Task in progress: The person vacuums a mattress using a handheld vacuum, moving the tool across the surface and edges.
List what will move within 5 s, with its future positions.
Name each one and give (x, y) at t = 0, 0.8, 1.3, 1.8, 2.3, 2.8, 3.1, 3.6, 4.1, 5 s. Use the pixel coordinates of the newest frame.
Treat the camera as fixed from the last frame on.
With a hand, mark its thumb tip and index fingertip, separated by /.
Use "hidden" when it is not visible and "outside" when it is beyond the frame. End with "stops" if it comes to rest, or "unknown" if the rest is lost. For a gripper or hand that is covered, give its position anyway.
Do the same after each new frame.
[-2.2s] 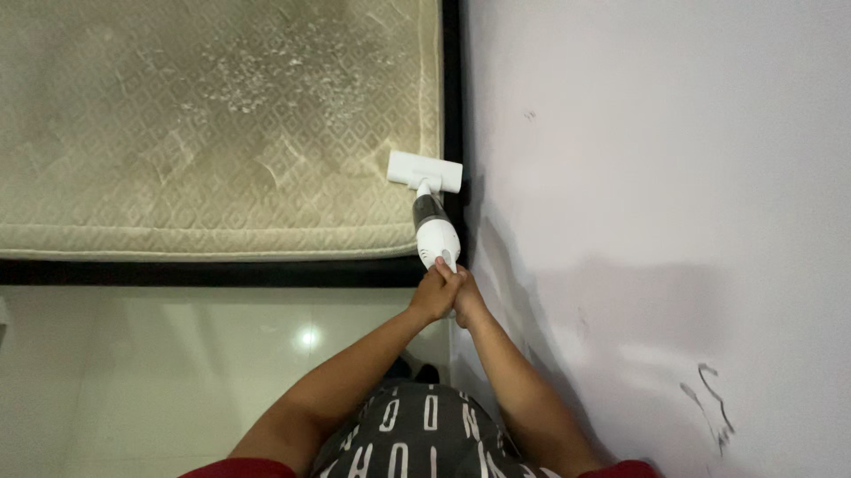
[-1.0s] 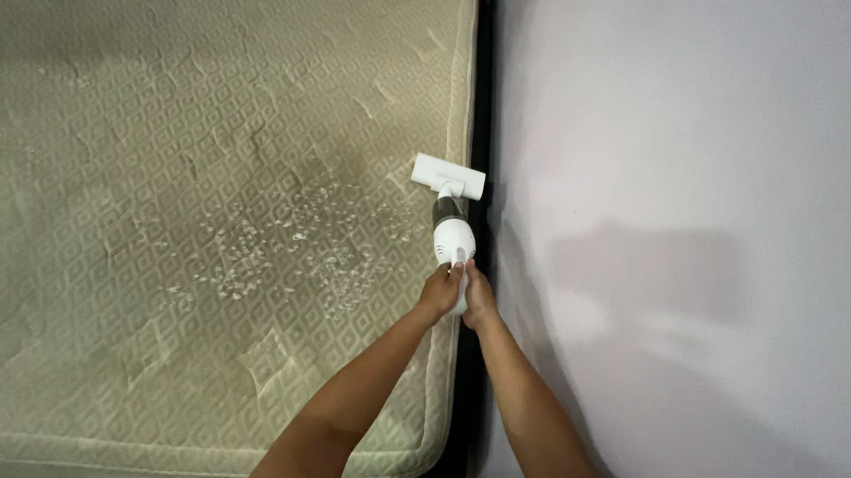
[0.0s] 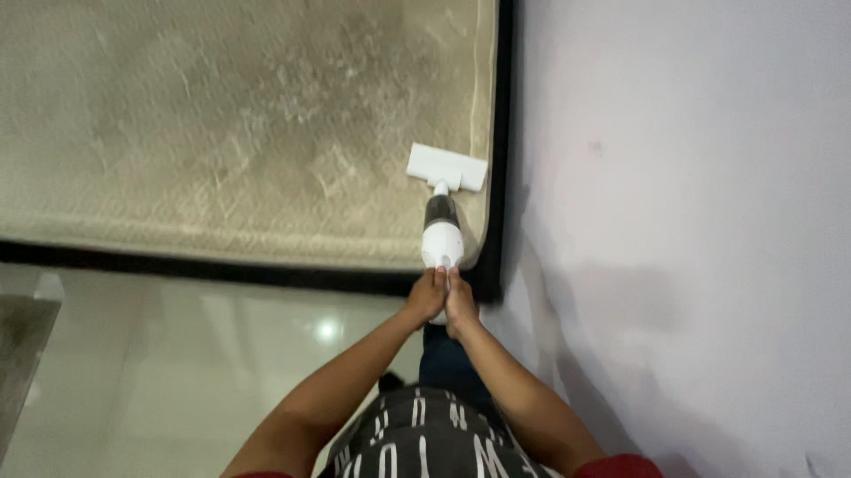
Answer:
white handheld vacuum: (441, 230) (425, 262) (432, 232) (414, 187) (423, 123) (426, 161) (424, 187) (414, 238) (401, 226) (399, 153)
left hand: (440, 267)/(440, 276) (430, 298)/(428, 312) (433, 271)/(434, 281) (413, 223)/(415, 238) (423, 151)/(425, 172) (428, 193)/(430, 212) (426, 221)/(426, 235) (417, 275)/(419, 289) (405, 261)/(407, 275) (396, 185)/(402, 202)
right hand: (455, 271)/(441, 274) (440, 298)/(425, 304) (444, 268)/(429, 274) (424, 223)/(413, 232) (434, 148)/(421, 165) (441, 189)/(423, 203) (438, 219)/(422, 230) (428, 274)/(411, 280) (415, 258)/(398, 267) (410, 183)/(396, 194)

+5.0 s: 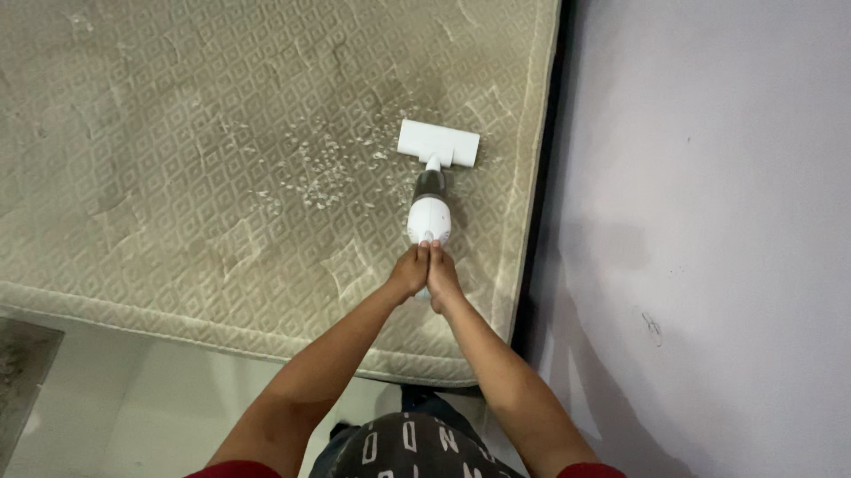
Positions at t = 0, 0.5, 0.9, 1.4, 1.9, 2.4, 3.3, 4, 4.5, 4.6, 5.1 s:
white handheld vacuum: (429, 206) (426, 239) (412, 297) (398, 343) (410, 294) (408, 220) (382, 265) (341, 365) (331, 403) (331, 406) (334, 340)
left hand: (425, 241)/(427, 253) (427, 280)/(427, 287) (411, 338)/(416, 343) (395, 388)/(401, 389) (410, 336)/(412, 339) (404, 261)/(407, 270) (376, 305)/(381, 310) (334, 407)/(342, 404) (327, 446)/(338, 441) (328, 447)/(339, 441) (331, 378)/(340, 378)
right hand: (439, 240)/(423, 245) (436, 279)/(421, 282) (422, 338)/(407, 337) (406, 386)/(390, 387) (422, 338)/(405, 337) (416, 260)/(400, 264) (386, 307)/(373, 307) (346, 407)/(338, 398) (336, 448)/(326, 441) (336, 453)/(325, 445) (340, 386)/(332, 377)

